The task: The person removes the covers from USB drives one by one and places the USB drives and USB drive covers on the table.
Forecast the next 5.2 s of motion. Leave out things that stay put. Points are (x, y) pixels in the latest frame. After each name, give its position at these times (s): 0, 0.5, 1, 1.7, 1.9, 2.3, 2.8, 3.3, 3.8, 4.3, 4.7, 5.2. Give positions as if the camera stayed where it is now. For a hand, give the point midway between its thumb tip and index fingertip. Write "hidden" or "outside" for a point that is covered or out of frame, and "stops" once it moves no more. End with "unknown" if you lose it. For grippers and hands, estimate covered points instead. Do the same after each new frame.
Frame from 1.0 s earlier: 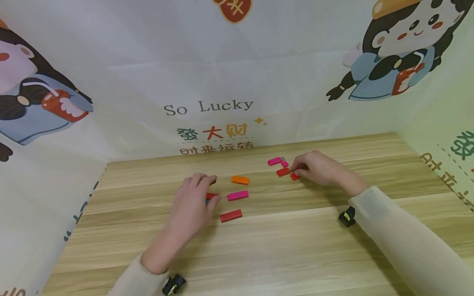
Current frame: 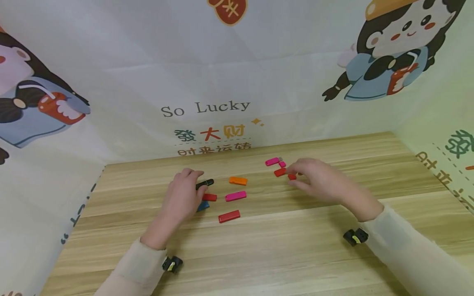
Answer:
black USB drive: (202, 184) (204, 184) (206, 183) (205, 183) (205, 183) (205, 181) (215, 184) (232, 188) (251, 194) (262, 195) (267, 194) (267, 194)
black USB drive cap: (211, 182) (211, 181) (211, 182) (211, 182) (211, 181) (211, 180) (223, 182) (240, 187) (258, 193) (269, 194) (275, 193) (276, 193)
left hand: (202, 177) (201, 178) (202, 182) (202, 182) (202, 182) (201, 182) (212, 183) (226, 187) (242, 192) (253, 193) (258, 192) (260, 193)
right hand: (278, 178) (274, 188) (277, 198) (277, 201) (277, 202) (277, 200) (274, 196) (268, 191) (263, 189) (259, 190) (260, 192) (262, 193)

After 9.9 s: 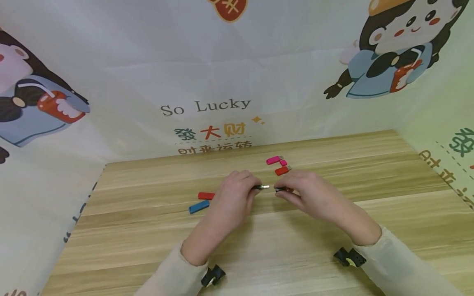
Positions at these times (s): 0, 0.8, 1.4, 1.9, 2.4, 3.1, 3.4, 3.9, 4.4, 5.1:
black USB drive: (260, 187) (262, 188) (269, 184) (279, 179) (289, 178) (294, 182) (295, 182) (293, 183) stops
black USB drive cap: (280, 189) (287, 187) (297, 189) (307, 189) (311, 190) (312, 190) (312, 189) (309, 188) (304, 187) (301, 188)
left hand: (253, 185) (255, 187) (262, 182) (271, 178) (279, 176) (283, 179) (284, 179) (283, 177) (272, 177) (248, 183)
right hand: (267, 190) (275, 187) (284, 187) (293, 188) (298, 188) (300, 188) (300, 188) (299, 186) (295, 184) (291, 183)

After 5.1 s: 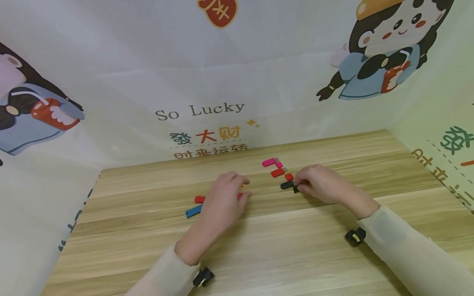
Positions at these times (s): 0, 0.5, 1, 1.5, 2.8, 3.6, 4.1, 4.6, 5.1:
orange USB drive: (233, 182) (233, 182) (233, 182) (233, 182) (235, 182) (235, 182) (235, 184) (236, 180) (244, 184)
orange USB drive cap: (242, 183) (242, 183) (242, 183) (242, 183) (241, 183) (241, 183) (240, 184) (243, 179) (251, 183)
left hand: (244, 185) (231, 187) (223, 184) (219, 180) (230, 176) (229, 180) (229, 182) (231, 180) (237, 183)
right hand: (287, 184) (288, 185) (288, 184) (283, 182) (275, 188) (275, 190) (274, 190) (270, 185) (265, 182)

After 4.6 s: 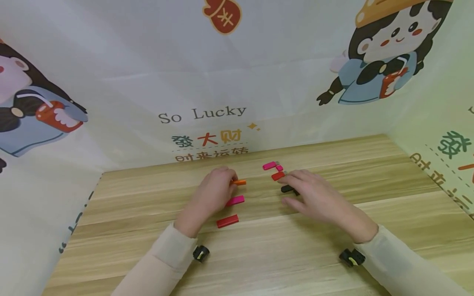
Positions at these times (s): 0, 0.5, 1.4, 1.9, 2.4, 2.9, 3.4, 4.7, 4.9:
orange USB drive: (237, 183) (245, 186) (259, 194) (261, 195) stops
orange USB drive cap: (244, 182) (253, 185) (268, 192) (269, 194) stops
left hand: (232, 182) (239, 185) (252, 192) (255, 194) stops
right hand: (271, 188) (266, 185) (257, 189) (257, 191) (257, 194) stops

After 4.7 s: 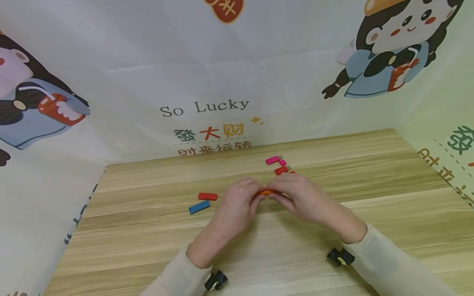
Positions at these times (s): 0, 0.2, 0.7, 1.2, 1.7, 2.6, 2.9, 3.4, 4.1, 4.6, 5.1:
orange USB drive: (264, 192) (264, 192) (264, 193) (263, 193) (263, 192) (255, 183) (252, 177) (251, 168) (251, 164) (254, 164) (255, 166)
orange USB drive cap: (271, 192) (271, 192) (271, 192) (272, 192) (273, 190) (278, 188) (281, 190) (284, 195) (287, 202) (288, 206) (289, 207)
left hand: (259, 191) (259, 191) (259, 191) (258, 190) (257, 190) (249, 182) (247, 175) (245, 168) (243, 161) (247, 164) (247, 163)
right hand: (258, 191) (258, 191) (258, 192) (259, 192) (259, 191) (266, 188) (269, 189) (273, 194) (277, 201) stops

